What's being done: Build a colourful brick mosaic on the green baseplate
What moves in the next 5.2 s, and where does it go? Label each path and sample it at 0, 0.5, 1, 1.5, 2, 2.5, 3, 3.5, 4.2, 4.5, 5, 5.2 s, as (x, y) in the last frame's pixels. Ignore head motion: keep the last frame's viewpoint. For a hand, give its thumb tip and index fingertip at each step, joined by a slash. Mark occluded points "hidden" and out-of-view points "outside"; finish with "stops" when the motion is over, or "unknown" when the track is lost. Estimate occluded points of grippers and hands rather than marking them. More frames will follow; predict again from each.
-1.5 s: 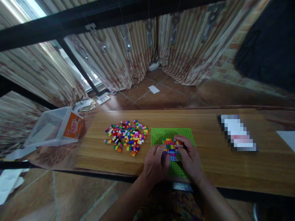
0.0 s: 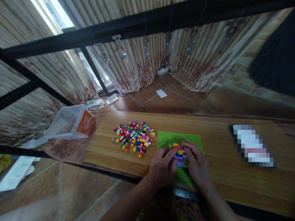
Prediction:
small dark brick: hidden hidden hidden hidden (159, 152) (181, 150) hidden hidden hidden hidden hidden hidden
left hand: (175, 161)/(177, 150) (172, 160)/(174, 149) (125, 142)/(127, 140) (126, 139)/(128, 139) (157, 153)/(160, 152) (180, 151)/(183, 152) (181, 153)/(183, 153) (181, 154)/(184, 153) (122, 150)/(123, 149) (121, 145)/(123, 143) (124, 140)/(125, 138) (126, 141)/(127, 139)

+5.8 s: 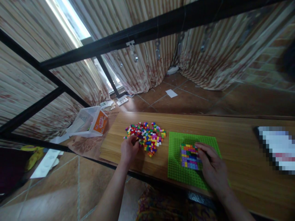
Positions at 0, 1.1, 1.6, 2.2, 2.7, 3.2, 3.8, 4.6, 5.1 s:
small pale brick: hidden hidden hidden hidden hidden hidden hidden (171, 148) (185, 149)
left hand: (138, 142)/(138, 139) (191, 152)/(197, 153) (192, 152)/(199, 153) (191, 150)/(196, 150) (192, 150)/(197, 152) (182, 154)/(186, 148) (158, 146)/(159, 142) (174, 148)/(177, 150) (184, 150)/(191, 148)

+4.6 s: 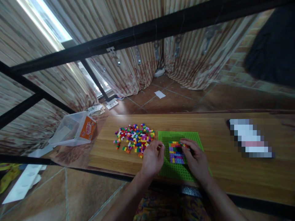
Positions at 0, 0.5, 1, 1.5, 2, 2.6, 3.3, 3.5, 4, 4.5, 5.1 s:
small pale brick: (159, 147) (171, 147) hidden hidden hidden hidden hidden hidden hidden hidden hidden
left hand: (162, 147)/(165, 149) (171, 147)/(177, 145) (171, 146)/(175, 145) (180, 145)/(185, 146) (179, 145)/(184, 147) (177, 145)/(184, 146) (177, 145)/(183, 146) (178, 145)/(183, 146) (178, 146)/(184, 147) (145, 147)/(149, 145) (147, 149)/(151, 140)

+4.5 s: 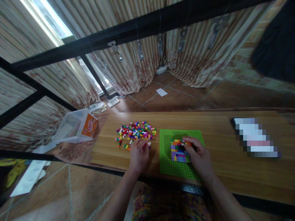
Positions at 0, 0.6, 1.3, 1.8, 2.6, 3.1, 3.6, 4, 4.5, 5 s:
small yellow brick: hidden hidden hidden (149, 143) (155, 150) (160, 163) hidden hidden hidden hidden
small white brick: (149, 144) (149, 144) (149, 144) (150, 144) (157, 150) (175, 152) (191, 154) (190, 148) hidden hidden
left hand: (147, 145)/(151, 143) (148, 146)/(153, 138) (153, 147)/(151, 143) (151, 146)/(150, 143) (160, 153)/(159, 150) (162, 166)/(161, 164) (149, 145)/(153, 146) (163, 144)/(168, 141) (182, 142)/(185, 147) (176, 142)/(178, 144)
right hand: (185, 144)/(182, 141) (186, 144)/(183, 140) (186, 144)/(183, 140) (186, 145)/(183, 141) (160, 152)/(159, 147) (162, 165)/(160, 165) (193, 158)/(189, 154) (193, 148)/(187, 147) (192, 146)/(185, 144) (186, 142)/(181, 142)

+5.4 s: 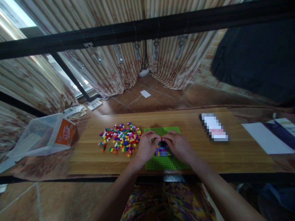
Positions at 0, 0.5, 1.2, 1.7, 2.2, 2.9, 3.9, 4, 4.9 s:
right hand: (164, 139)/(161, 142) (165, 138)/(161, 142) (164, 138)/(163, 142) (164, 138)/(163, 142) (164, 138)/(163, 142) (168, 136)/(166, 137) (166, 139)/(159, 136) (166, 138)/(160, 133) (165, 139)/(162, 133)

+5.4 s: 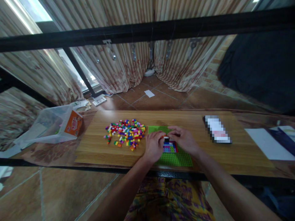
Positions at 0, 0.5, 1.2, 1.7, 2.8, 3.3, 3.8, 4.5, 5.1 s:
small white brick: hidden hidden hidden hidden (175, 144) (169, 137) stops
small light-coloured brick: hidden hidden hidden (121, 139) (157, 154) hidden hidden hidden (152, 143)
left hand: (163, 139)/(167, 136) (131, 150)/(133, 144) (121, 142)/(121, 139) (121, 140)/(123, 140) (158, 156)/(158, 157) (149, 153)/(149, 154) (149, 153)/(149, 154) (149, 153)/(150, 154) (154, 145)/(156, 144)
right hand: (169, 135)/(167, 129) (174, 146)/(172, 143) (130, 139)/(127, 140) (137, 145)/(133, 146) (176, 145)/(173, 145) (170, 138)/(168, 137) (172, 137)/(167, 137) (168, 138)/(166, 137) (169, 139)/(166, 137)

